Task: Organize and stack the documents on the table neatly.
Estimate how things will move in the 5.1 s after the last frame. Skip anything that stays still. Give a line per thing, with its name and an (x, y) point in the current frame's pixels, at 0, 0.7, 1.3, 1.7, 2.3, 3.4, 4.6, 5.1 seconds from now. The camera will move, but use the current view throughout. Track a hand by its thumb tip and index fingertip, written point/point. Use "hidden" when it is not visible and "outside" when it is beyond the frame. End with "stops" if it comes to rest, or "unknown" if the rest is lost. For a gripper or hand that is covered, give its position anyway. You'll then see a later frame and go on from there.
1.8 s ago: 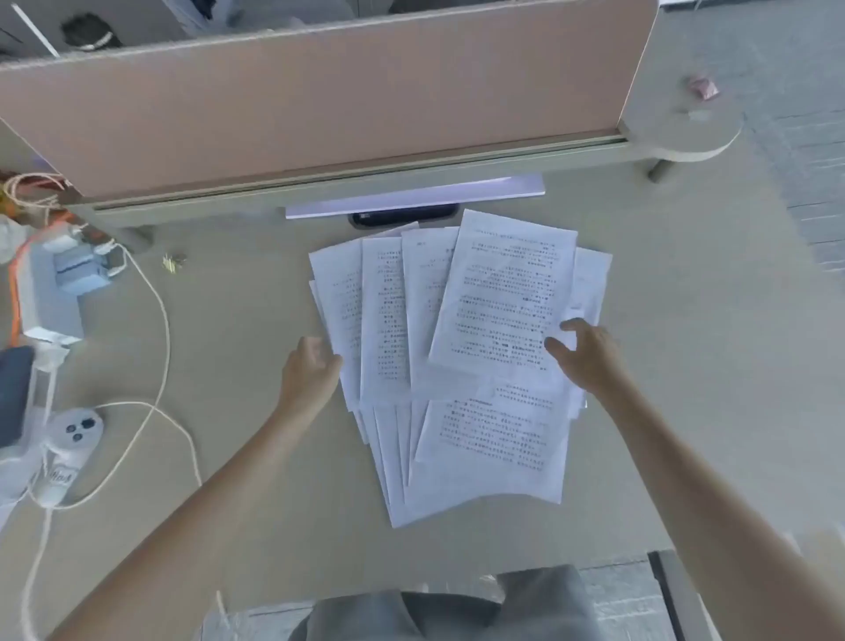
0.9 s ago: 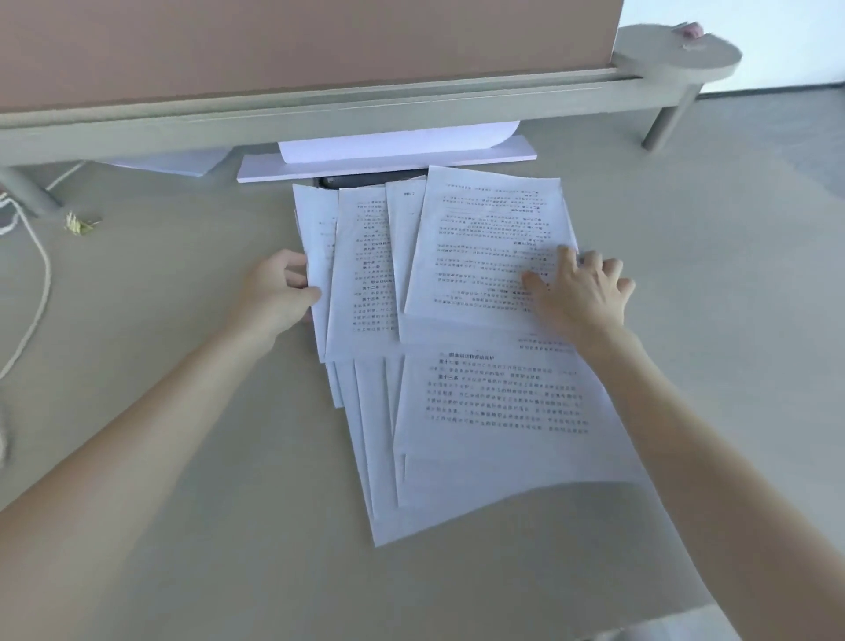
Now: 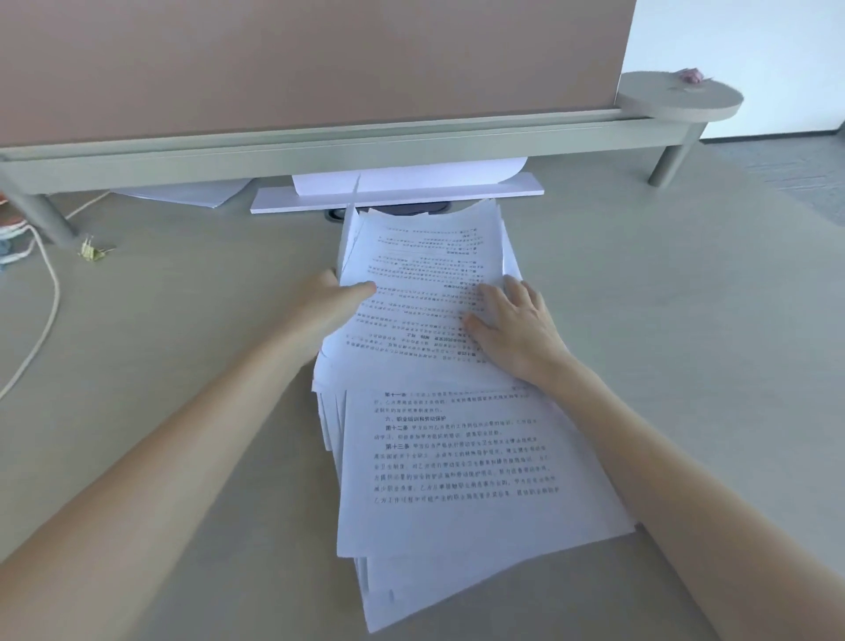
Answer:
stack of printed white documents: (438, 377) (446, 379) (435, 383) (423, 373) (405, 305) (390, 143) (405, 250) (403, 238)
left hand: (372, 282)/(359, 285) (343, 306)/(325, 335) (309, 320)/(320, 329) (324, 289)/(318, 311) (323, 274)/(318, 241) (287, 138)/(259, 98) (317, 220)/(315, 194) (308, 236)/(308, 195)
right hand: (467, 314)/(481, 294) (500, 293)/(515, 288) (486, 304)/(475, 302) (467, 309)/(475, 275) (469, 253)/(469, 215) (482, 64)/(515, 27) (517, 81)/outside (491, 206)/(495, 165)

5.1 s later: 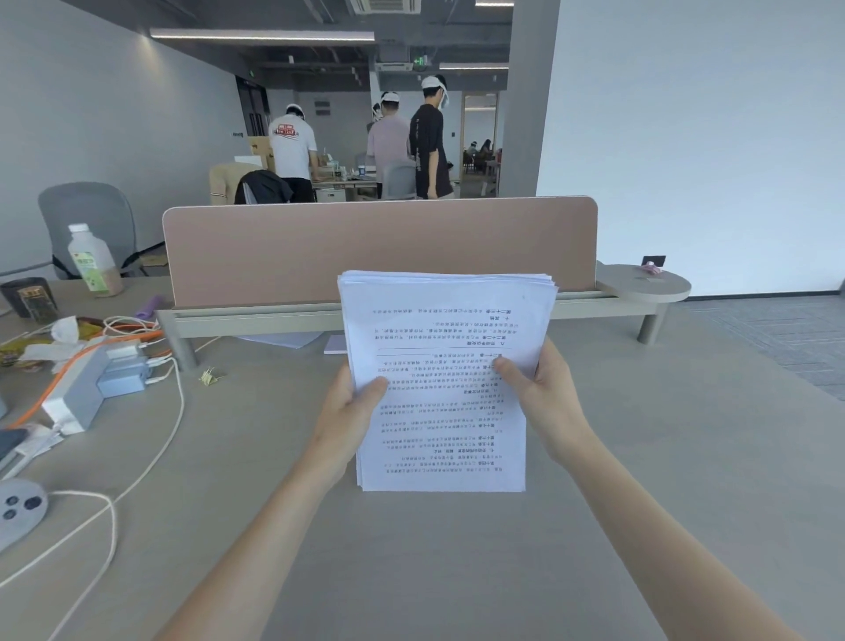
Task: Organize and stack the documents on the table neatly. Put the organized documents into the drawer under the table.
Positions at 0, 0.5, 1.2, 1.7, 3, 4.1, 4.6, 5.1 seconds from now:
stack of printed white documents: (444, 381) (445, 371) (445, 365) (440, 354) (761, 469) outside outside outside
left hand: (384, 377)/(388, 353) (386, 391)/(386, 369) (385, 391)/(390, 375) (372, 372)/(387, 372) (661, 442)/(652, 461) outside outside outside
right hand: (501, 362)/(502, 337) (496, 372)/(508, 349) (501, 380)/(504, 380) (503, 365)/(500, 347) outside outside outside outside

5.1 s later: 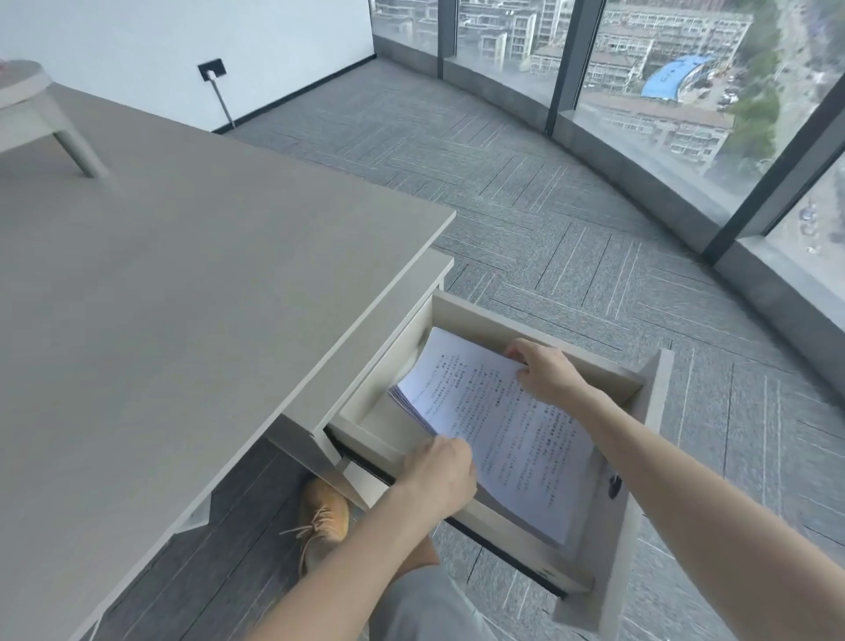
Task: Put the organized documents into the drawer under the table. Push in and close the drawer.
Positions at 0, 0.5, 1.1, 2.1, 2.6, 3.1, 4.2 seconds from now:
stack of printed white documents: (499, 430) (485, 433) (420, 402) (420, 402) (420, 402) (420, 402) hidden
light grey wooden drawer: (502, 447) (502, 447) (492, 463) (447, 428) (413, 404) (389, 385) (381, 364)
left hand: (462, 454)/(451, 474) (462, 465)/(449, 472) (394, 299)/(384, 279) (353, 310)/(362, 277) stops
right hand: (529, 372)/(509, 358) (518, 378)/(514, 362) (632, 409)/(619, 363) (539, 459)/(573, 376) (463, 422)/(503, 349) (409, 394)/(453, 330) (376, 374)/(416, 317)

